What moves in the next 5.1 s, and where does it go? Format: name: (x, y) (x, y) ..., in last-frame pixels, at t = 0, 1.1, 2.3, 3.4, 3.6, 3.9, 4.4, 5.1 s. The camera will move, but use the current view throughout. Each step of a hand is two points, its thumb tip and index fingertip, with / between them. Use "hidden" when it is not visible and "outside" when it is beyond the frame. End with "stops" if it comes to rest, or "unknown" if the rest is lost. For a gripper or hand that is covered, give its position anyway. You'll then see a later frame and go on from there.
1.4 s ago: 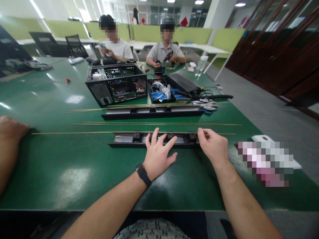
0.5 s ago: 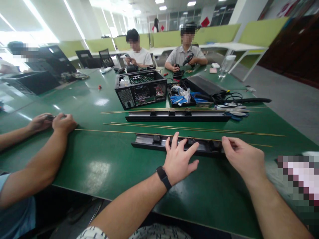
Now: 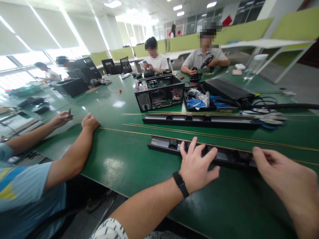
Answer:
left hand: (219, 167)/(217, 150) (210, 156)/(199, 139) (210, 157)/(196, 136) (209, 157)/(196, 137) (209, 157)/(196, 137) (208, 155)/(196, 136) (212, 158)/(198, 138) (212, 159)/(198, 138)
right hand: (254, 153)/(257, 155) (254, 149)/(253, 153) (252, 150)/(249, 152) (255, 150)/(253, 154) stops

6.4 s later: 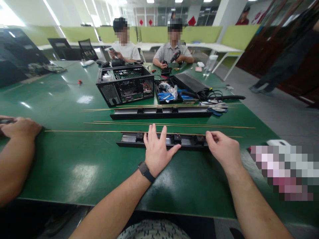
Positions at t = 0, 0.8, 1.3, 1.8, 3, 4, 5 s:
left hand: (177, 144)/(165, 127) (177, 143)/(164, 127) (177, 144)/(164, 128) (176, 143)/(164, 128) (163, 140)/(163, 127) (160, 142)/(162, 128) (172, 141)/(164, 129)

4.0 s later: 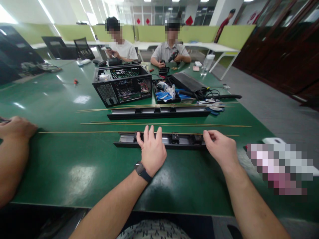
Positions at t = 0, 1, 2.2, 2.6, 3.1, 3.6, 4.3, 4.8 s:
left hand: (158, 142)/(160, 128) (170, 140)/(162, 129) stops

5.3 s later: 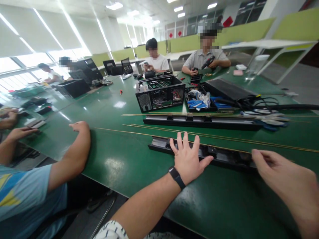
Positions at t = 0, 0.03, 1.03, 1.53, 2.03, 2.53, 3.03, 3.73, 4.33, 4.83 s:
long thin brass rod: (166, 137) (166, 137) (162, 137) (162, 137) (161, 137) stops
right hand: (253, 152)/(255, 156) (252, 152)/(255, 156) (252, 152)/(248, 153) (253, 151)/(250, 153) (252, 152)/(247, 154) (255, 151)/(252, 155) stops

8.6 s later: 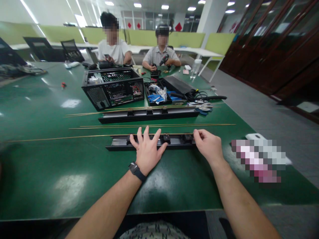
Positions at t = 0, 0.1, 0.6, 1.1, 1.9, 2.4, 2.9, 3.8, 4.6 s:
left hand: (164, 142)/(160, 131) (164, 142)/(160, 131) (164, 142)/(158, 130) (163, 142)/(157, 129) (164, 142)/(157, 129) (164, 142)/(160, 130) (170, 149)/(167, 136) (171, 152)/(170, 138) (176, 156)/(176, 141)

